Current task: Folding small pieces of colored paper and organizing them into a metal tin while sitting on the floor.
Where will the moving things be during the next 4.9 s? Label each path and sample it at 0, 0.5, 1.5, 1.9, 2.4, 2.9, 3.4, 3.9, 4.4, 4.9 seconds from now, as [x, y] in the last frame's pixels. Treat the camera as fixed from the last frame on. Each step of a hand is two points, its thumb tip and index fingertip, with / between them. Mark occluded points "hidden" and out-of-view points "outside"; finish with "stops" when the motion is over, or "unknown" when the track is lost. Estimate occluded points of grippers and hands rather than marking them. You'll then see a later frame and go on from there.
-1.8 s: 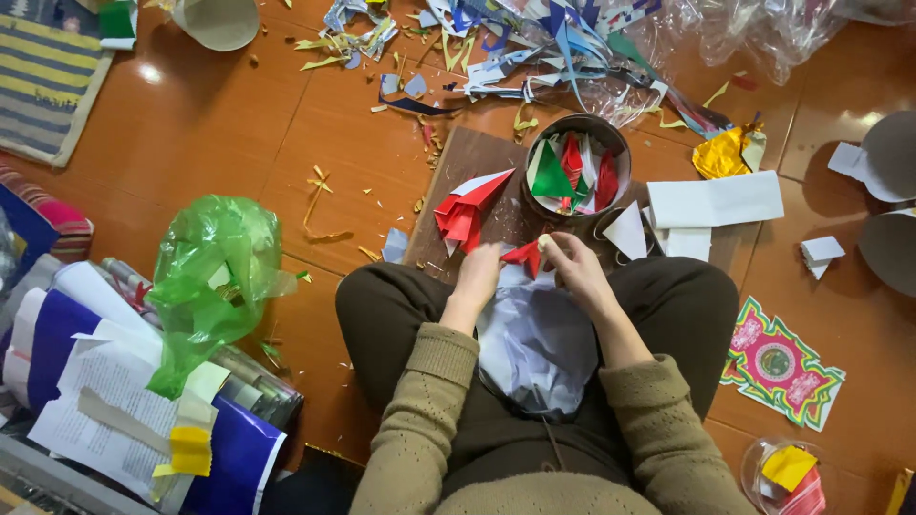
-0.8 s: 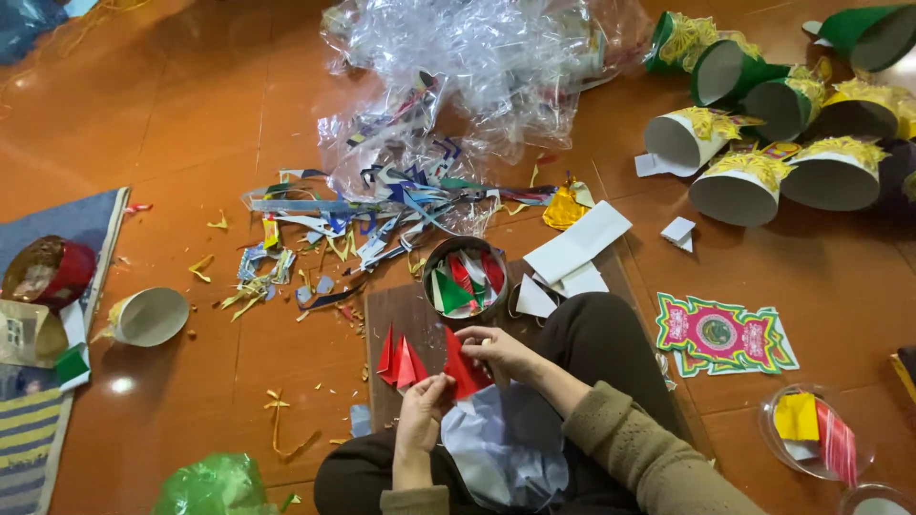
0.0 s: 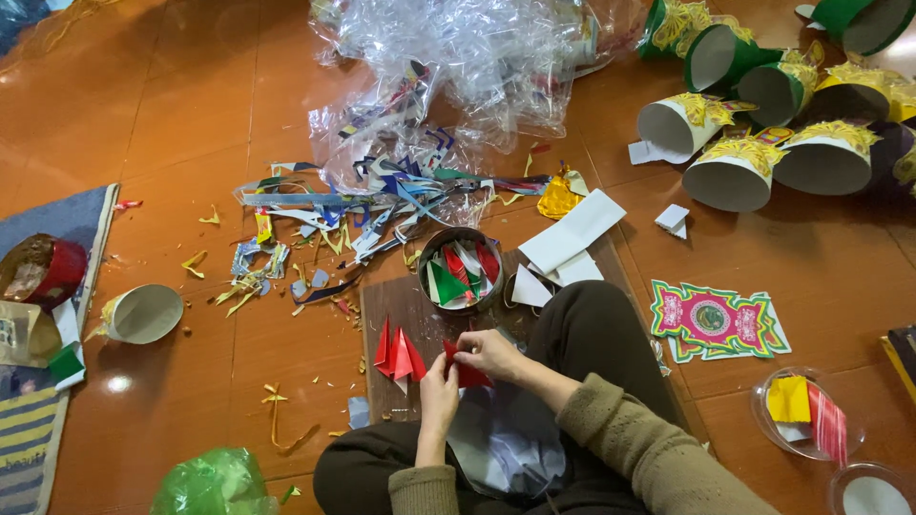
small wooden-handled tool: hidden hidden [490, 369] [485, 371] [491, 382] [481, 364] [472, 347] [467, 344] [461, 340] [449, 349]
red folded paper with white underside: [465, 368] [446, 358] [447, 345] [447, 342] [445, 362] [452, 369] [447, 337] [435, 344] [421, 344] [413, 348]
left hand: [454, 364]/[455, 353] [440, 359]/[447, 358] [447, 353]/[445, 352] [437, 359]/[431, 360] [443, 357]/[436, 349] [455, 371]/[448, 353] [454, 361]/[459, 365] [451, 355]/[459, 364] [430, 351]/[436, 359] [421, 352]/[426, 353]
right hand: [454, 357]/[459, 357] [451, 365]/[453, 355] [453, 342]/[457, 342] [459, 334]/[461, 335] [451, 362]/[452, 357] [456, 385]/[455, 380] [452, 359]/[449, 333] [450, 357]/[438, 329] [458, 326]/[448, 324] [441, 353]/[449, 351]

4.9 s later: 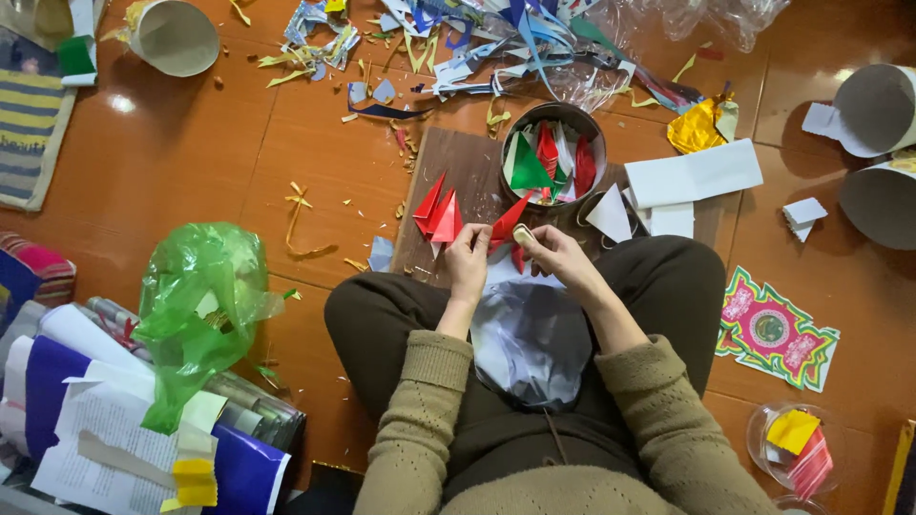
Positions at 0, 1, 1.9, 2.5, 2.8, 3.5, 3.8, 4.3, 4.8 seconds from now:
small wooden-handled tool: [525, 239] [523, 244] [538, 261] [548, 272] [545, 264] [553, 280] [552, 276] [553, 267] [553, 259]
red folded paper with white underside: [505, 225] [494, 244] hidden hidden hidden hidden hidden hidden hidden
red folded paper with white tip: [445, 222] [445, 216] [497, 229] [518, 233] [520, 231] [514, 245] [517, 240] [509, 248] [526, 227]
left hand: [487, 226]/[491, 230] [475, 243]/[468, 234] [484, 238]/[490, 228] [510, 240]/[509, 240] [503, 234]/[501, 230] [509, 239]/[510, 227] [503, 232]/[505, 220] [511, 244]/[510, 231] [517, 245]/[518, 250]
right hand: [518, 241]/[521, 240] [517, 241]/[513, 233] [516, 248]/[495, 232] [533, 227]/[536, 229] [540, 222]/[543, 218] [524, 238]/[532, 238] [530, 235]/[538, 236] [508, 256]/[514, 253] [520, 234]/[526, 218]

